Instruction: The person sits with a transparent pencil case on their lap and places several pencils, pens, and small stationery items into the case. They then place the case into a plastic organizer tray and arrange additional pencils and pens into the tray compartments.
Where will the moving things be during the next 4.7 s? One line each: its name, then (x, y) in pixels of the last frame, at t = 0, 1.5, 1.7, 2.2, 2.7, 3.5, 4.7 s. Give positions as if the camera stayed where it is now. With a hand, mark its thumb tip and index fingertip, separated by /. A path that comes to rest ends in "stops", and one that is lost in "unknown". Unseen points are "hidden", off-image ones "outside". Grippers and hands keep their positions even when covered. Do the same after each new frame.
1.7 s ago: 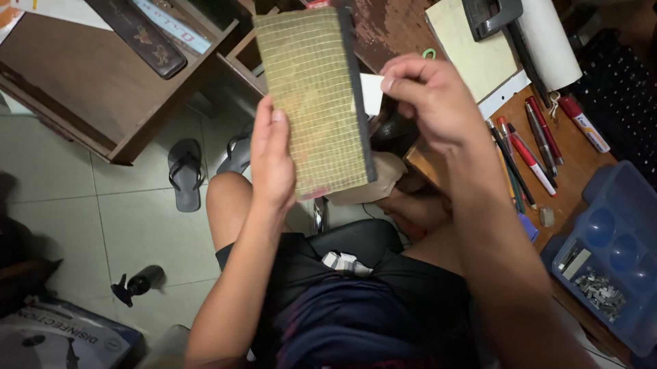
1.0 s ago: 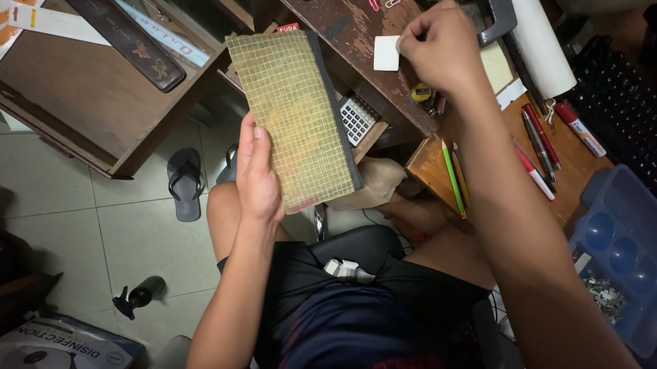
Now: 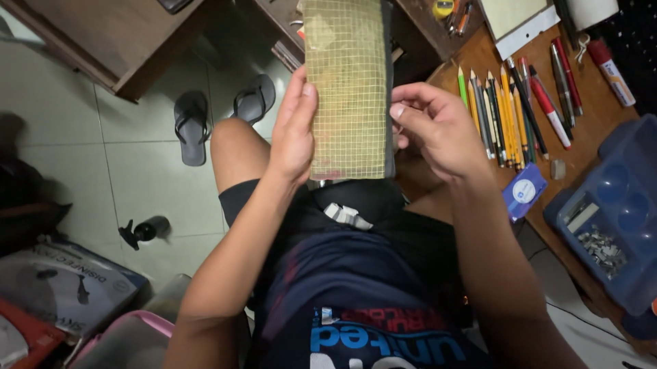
yellow mesh pencil case: (349, 87) (339, 177) (357, 165) (355, 130) (336, 124) (347, 125) (369, 125)
bright green pencil: (463, 90) (463, 90) (463, 90) (463, 90) (463, 90) (463, 90) (447, 132)
left hand: (310, 86)/(324, 65) (315, 168)/(319, 146) (324, 163)/(330, 136) (336, 141)/(330, 108) (320, 134)/(319, 105) (332, 138)/(335, 104) (347, 138)/(349, 100)
right hand: (391, 112)/(389, 101) (340, 197)/(331, 189) (366, 181)/(355, 175) (384, 148)/(364, 139) outside (492, 84)/(489, 88) (447, 149)/(442, 145)

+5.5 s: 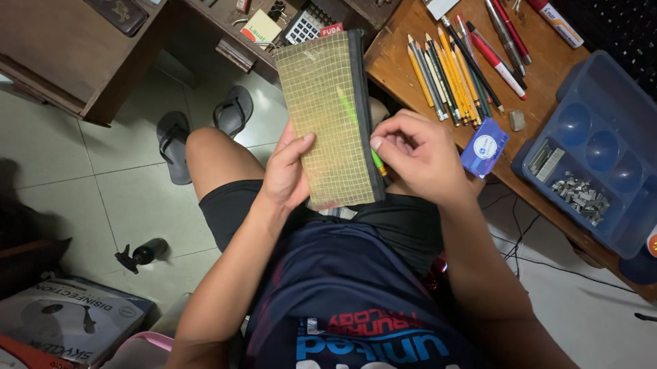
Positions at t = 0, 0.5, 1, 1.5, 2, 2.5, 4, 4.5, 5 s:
yellow mesh pencil case: (331, 119) (332, 128) (319, 130) (319, 128) (323, 125) (323, 128) (323, 116) (331, 119) (321, 119)
bright green pencil: (361, 129) (301, 156) (289, 156) (289, 155) (294, 157) (294, 159) (297, 153) (303, 156) (294, 157)
short yellow pencil: (421, 77) (421, 77) (421, 77) (421, 77) (421, 77) (409, 61) (375, 114) (350, 117) (301, 159)
left hand: (311, 135)/(311, 99) (312, 137)/(314, 104) (299, 138)/(300, 107) (300, 139)/(301, 107) (299, 138)/(302, 103) (299, 140)/(301, 105) (294, 127)/(302, 102) (300, 131)/(306, 104) (291, 131)/(306, 109)
right hand: (374, 141)/(373, 138) (381, 134)/(377, 123) (428, 102)/(436, 98) (417, 92)/(425, 89) (419, 87)/(428, 87) (422, 90)/(427, 90) (403, 133)/(394, 134) (375, 144)/(374, 147) (404, 108)/(405, 104)

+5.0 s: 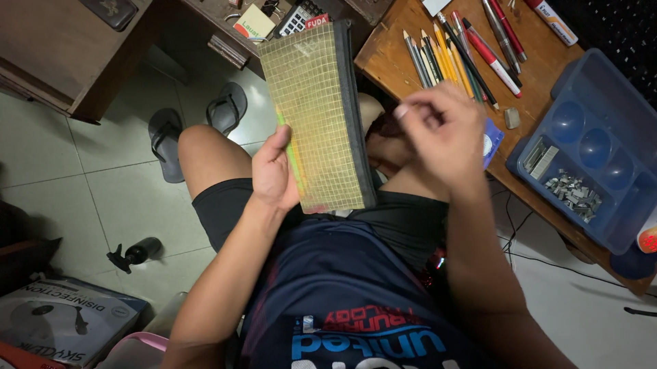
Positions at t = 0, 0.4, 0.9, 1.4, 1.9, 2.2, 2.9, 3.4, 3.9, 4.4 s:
yellow mesh pencil case: (318, 118) (319, 118) (321, 119) (324, 121) (322, 119) (323, 120) (333, 124) (327, 125) stops
bright green pencil: (292, 157) (292, 156) (294, 158) (295, 159) (294, 156) (294, 157) (305, 162) (298, 157) stops
short yellow pencil: (299, 159) (299, 158) (301, 160) (302, 161) (301, 160) (301, 161) (311, 166) (304, 164) stops
gray pencil: (417, 62) (417, 62) (417, 62) (411, 57) (384, 104) (386, 117) hidden hidden hidden hidden
black pencil: (428, 67) (428, 67) (428, 67) (428, 67) (428, 67) (428, 67) (428, 67) (428, 67) (416, 68) (379, 109)
left hand: (289, 130)/(303, 108) (289, 129)/(302, 106) (291, 130)/(304, 107) (290, 129)/(319, 115) (292, 130)/(303, 106) (293, 130)/(304, 106) (305, 131)/(316, 107) (298, 133)/(307, 108) stops
right hand: (403, 108)/(403, 103) (426, 99)/(431, 97) (428, 91)/(436, 91) (419, 82)/(431, 84) (403, 128)/(401, 130) (402, 140)/(398, 141) (369, 153)/(362, 149) (434, 94)/(439, 94) (426, 97)/(429, 98) (400, 120)/(396, 121)

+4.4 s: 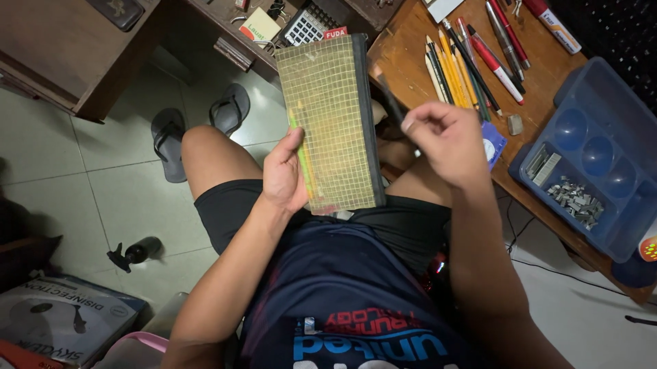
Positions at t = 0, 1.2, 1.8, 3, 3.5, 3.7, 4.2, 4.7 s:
yellow mesh pencil case: (331, 124) (336, 130) (337, 133) (336, 130) (336, 124) (338, 123) (334, 126) (353, 138)
bright green pencil: (302, 157) (306, 162) (314, 161) (311, 153) (313, 159) (314, 158) (310, 161) (326, 166)
red and white pen: (496, 66) (496, 66) (496, 66) (487, 67) (495, 89) (439, 130) (407, 151) (374, 139)
left hand: (302, 132)/(311, 108) (311, 133)/(324, 114) (325, 146)/(330, 121) (323, 145)/(330, 123) (317, 138)/(327, 116) (315, 133)/(328, 110) (309, 136)/(324, 118) (329, 141)/(344, 123)
right hand: (404, 123)/(400, 124) (371, 168)/(363, 165) (471, 104)/(474, 95) (490, 98)/(497, 97) (492, 107)/(484, 104) (440, 142)/(438, 141) (414, 161)/(417, 166) (386, 150)/(385, 150)

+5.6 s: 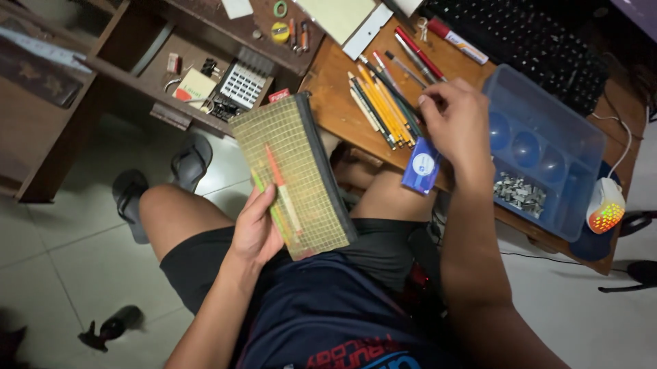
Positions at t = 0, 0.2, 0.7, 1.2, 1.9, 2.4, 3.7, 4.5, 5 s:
yellow mesh pencil case: (295, 176) (293, 176) (294, 176) (295, 175) (294, 164) (292, 162) (294, 165) (289, 165) (296, 171)
red and white pen: (283, 190) (281, 188) (283, 188) (285, 187) (286, 177) (285, 177) (285, 179) (283, 182) (282, 184)
clear pen with black cap: (409, 72) (409, 72) (404, 70) (435, 89) (339, 150) (325, 162) (331, 155) hidden hidden
right hand: (422, 97)/(423, 93) (429, 87)/(431, 83) (415, 89)/(419, 86) (463, 80)/(444, 74) (365, 152)/(360, 138) (350, 165)/(351, 157) (358, 163)/(357, 151) (324, 175)/(304, 153) (426, 82)/(427, 70)

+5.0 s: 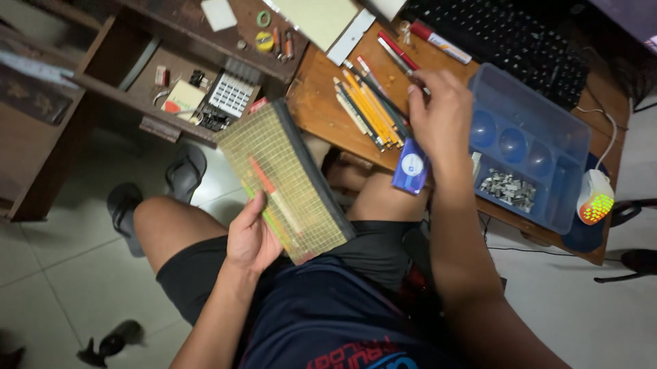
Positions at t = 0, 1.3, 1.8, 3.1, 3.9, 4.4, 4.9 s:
bright green pencil: (269, 215) (268, 213) (266, 209) (263, 218) (262, 219) (263, 209) (257, 206)
silver gray pen: (400, 62) (357, 116) (336, 163) (284, 187) (283, 189) (280, 173) (274, 172)
metallic red pen: (401, 53) (401, 53) (401, 53) (401, 53) (408, 65) (366, 114) (337, 165)
left hand: (264, 192)/(277, 169) (264, 190)/(274, 166) (266, 186)/(277, 165) (256, 194)/(287, 178) (251, 192)/(285, 179) (255, 184)/(288, 169) (251, 184)/(282, 169)
right hand: (412, 88)/(411, 77) (376, 141)/(374, 129) (358, 174)/(353, 166) (415, 74)/(416, 65) (421, 88)/(421, 82) (396, 136)/(387, 123) (369, 168)/(358, 164)

